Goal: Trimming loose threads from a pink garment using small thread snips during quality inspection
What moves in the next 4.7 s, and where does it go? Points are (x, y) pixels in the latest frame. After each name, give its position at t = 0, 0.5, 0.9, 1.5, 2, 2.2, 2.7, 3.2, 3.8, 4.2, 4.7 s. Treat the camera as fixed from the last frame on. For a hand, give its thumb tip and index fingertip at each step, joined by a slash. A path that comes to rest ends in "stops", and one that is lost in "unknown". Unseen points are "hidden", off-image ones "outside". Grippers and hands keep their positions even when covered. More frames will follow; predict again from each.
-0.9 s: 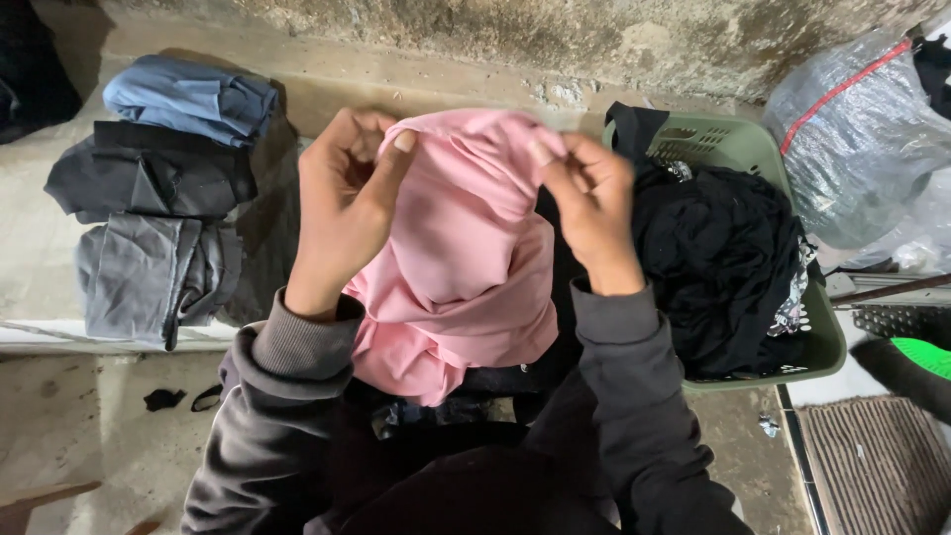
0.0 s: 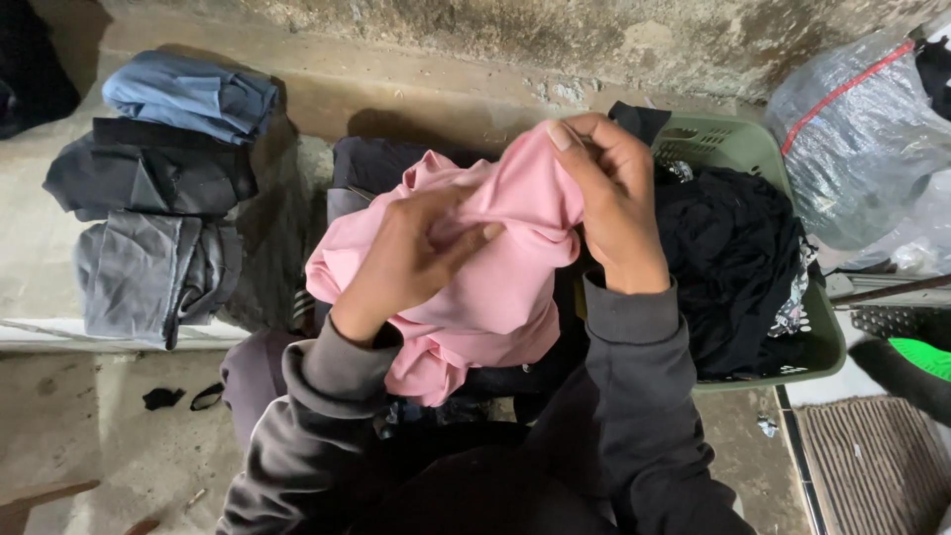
pink garment: (453, 267) (442, 276) (440, 277) (440, 277) (441, 279) (439, 279) (439, 275) (438, 272) (438, 273) (448, 270) (434, 269)
left hand: (488, 243)/(485, 205) (457, 225)/(443, 250) (456, 204)/(458, 237) (486, 251)/(451, 243) (462, 266)/(456, 252) (460, 251)/(458, 254) (455, 241)/(436, 261) (411, 206)/(430, 224) (400, 222)/(428, 223) (393, 206)/(382, 238) (474, 261)/(475, 241)
right hand: (554, 132)/(548, 140) (572, 154)/(574, 164) (531, 162)/(547, 153) (534, 231)/(522, 227) (561, 193)/(559, 213) (538, 225)/(541, 238) (503, 245)/(499, 232) (486, 275)/(483, 270) (492, 263)/(491, 271) (581, 194)/(572, 202) (516, 210)/(521, 231)

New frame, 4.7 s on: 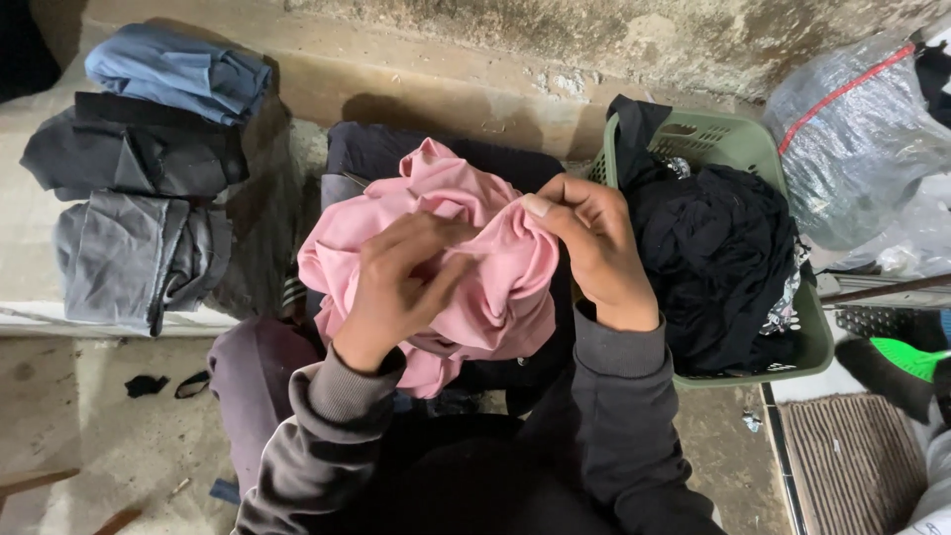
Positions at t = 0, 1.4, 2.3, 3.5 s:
left hand: (478, 255)/(480, 234) (477, 248)/(476, 240) (460, 241)/(425, 218) (481, 284)/(470, 269)
right hand: (523, 202)/(527, 225) (554, 291)/(558, 284) (520, 344)/(530, 328) (526, 369)/(544, 354)

